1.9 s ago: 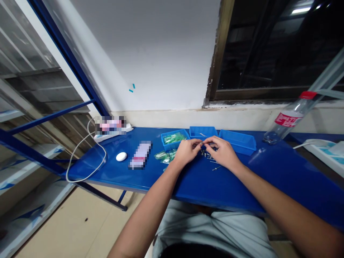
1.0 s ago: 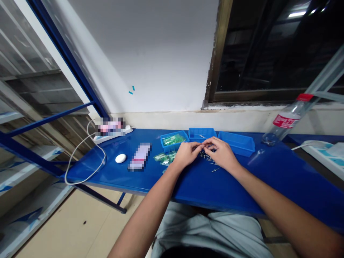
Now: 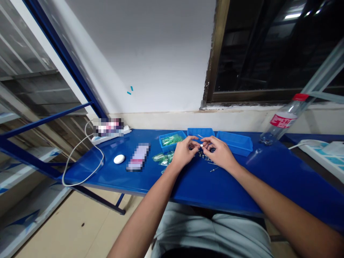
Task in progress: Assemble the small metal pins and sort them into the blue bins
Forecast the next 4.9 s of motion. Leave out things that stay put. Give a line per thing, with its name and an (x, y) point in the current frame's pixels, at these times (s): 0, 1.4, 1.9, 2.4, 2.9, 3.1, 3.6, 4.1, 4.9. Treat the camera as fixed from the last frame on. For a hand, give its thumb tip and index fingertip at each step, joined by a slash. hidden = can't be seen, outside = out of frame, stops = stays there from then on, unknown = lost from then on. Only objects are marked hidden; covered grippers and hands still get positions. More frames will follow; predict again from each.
left hand: (199, 147)/(200, 140) (200, 150)/(201, 148) (198, 150)/(200, 137) (204, 148)/(204, 146) (197, 150)/(201, 147) stops

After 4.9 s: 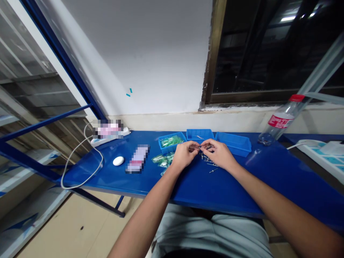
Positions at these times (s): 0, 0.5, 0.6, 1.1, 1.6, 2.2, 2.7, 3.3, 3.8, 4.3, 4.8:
small metal pin: (200, 147) (209, 140) (216, 140) hidden hidden hidden hidden hidden hidden hidden hidden
left hand: (198, 151)/(200, 148) (204, 152)/(203, 149) (207, 157)/(206, 151) (200, 157)/(203, 155) (199, 151)/(200, 146) (197, 152)/(202, 142) (198, 148)/(202, 142) (199, 152)/(201, 150) (201, 148)/(201, 150) (198, 151)/(200, 147) (197, 152)/(201, 148)
right hand: (202, 148)/(201, 147) (212, 143)/(208, 140) (217, 141)/(215, 139) (216, 140)/(215, 139) (209, 142)/(207, 141) (200, 149)/(202, 149) (203, 150)/(201, 147) (202, 148)/(202, 147) (203, 149)/(200, 149) (202, 148)/(201, 147) (200, 150)/(201, 150)

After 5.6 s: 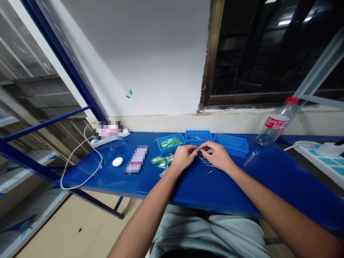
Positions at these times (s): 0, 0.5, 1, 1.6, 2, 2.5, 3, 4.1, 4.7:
small metal pin: (199, 148) (199, 147) (199, 145) (215, 142) hidden hidden hidden hidden hidden
left hand: (199, 151)/(200, 150) (197, 151)/(199, 146) (198, 149)/(199, 142) (200, 158)/(203, 154) (197, 157)/(200, 153) (200, 157)/(201, 151) (201, 156)/(202, 152) (199, 152)/(200, 150) (199, 151)/(202, 145)
right hand: (201, 150)/(199, 150) (200, 150)/(200, 147) (203, 149)/(199, 146) (216, 142)/(215, 143) (214, 142)/(212, 142) (209, 151)/(202, 150) (206, 151)/(201, 151) (205, 148)/(202, 146) (203, 148)/(202, 146)

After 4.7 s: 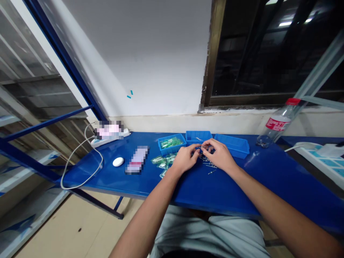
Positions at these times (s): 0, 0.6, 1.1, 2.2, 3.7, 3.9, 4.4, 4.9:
small metal pin: (201, 146) (198, 147) (200, 148) (202, 139) hidden hidden hidden hidden
left hand: (199, 151)/(203, 146) (198, 151)/(196, 148) (198, 146)/(193, 142) (200, 153)/(202, 152) (199, 155)/(201, 147) (199, 152)/(201, 144) (197, 151)/(200, 143) (201, 150)/(201, 148)
right hand: (204, 148)/(202, 147) (201, 148)/(200, 147) (202, 147)/(201, 151) (203, 141)/(203, 146) (203, 150)/(199, 148) (200, 149)/(199, 148) (200, 150)/(200, 147) (202, 151)/(199, 149)

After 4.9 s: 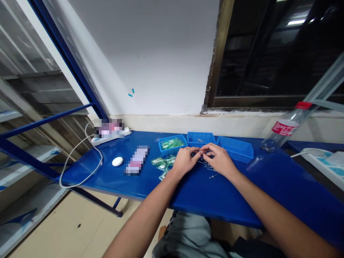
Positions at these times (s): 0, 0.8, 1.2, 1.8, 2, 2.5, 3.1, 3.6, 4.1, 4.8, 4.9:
small metal pin: (201, 150) (201, 150) (202, 151) (201, 151) (200, 151) (200, 151) (204, 147) (220, 145) hidden hidden hidden
left hand: (203, 153)/(203, 150) (198, 154)/(202, 150) (202, 152)/(204, 152) (198, 154)/(201, 151) (200, 152)/(201, 153) (200, 154)/(201, 153) (199, 153)/(201, 150) (204, 160)/(203, 154) (201, 161)/(204, 157) (200, 152)/(201, 147) (200, 153)/(201, 147)
right hand: (204, 153)/(201, 152) (202, 155)/(201, 150) (203, 154)/(202, 152) (201, 155)/(201, 151) (204, 154)/(201, 152) (202, 152)/(202, 151) (208, 150)/(203, 148) (221, 144)/(222, 148) (217, 144)/(217, 146) (205, 153)/(202, 153) (204, 153)/(202, 153)

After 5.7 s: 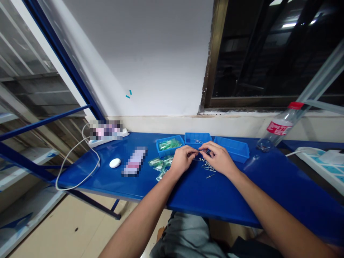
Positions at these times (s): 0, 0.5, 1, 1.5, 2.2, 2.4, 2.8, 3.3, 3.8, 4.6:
left hand: (196, 154)/(200, 154) (200, 153)/(199, 144) (202, 154)/(201, 151) (197, 155)/(194, 148) (199, 149)/(192, 141) (200, 151)/(193, 138) (192, 148)/(191, 139) (192, 146)/(192, 140) (194, 147)/(194, 142) (194, 149)/(196, 144)
right hand: (202, 152)/(199, 150) (204, 156)/(199, 148) (202, 154)/(199, 154) (200, 153)/(198, 152) (200, 152)/(199, 157) (199, 153)/(198, 157) (204, 147)/(201, 150) (193, 163)/(189, 162) (198, 159)/(194, 160) (199, 155)/(195, 154)

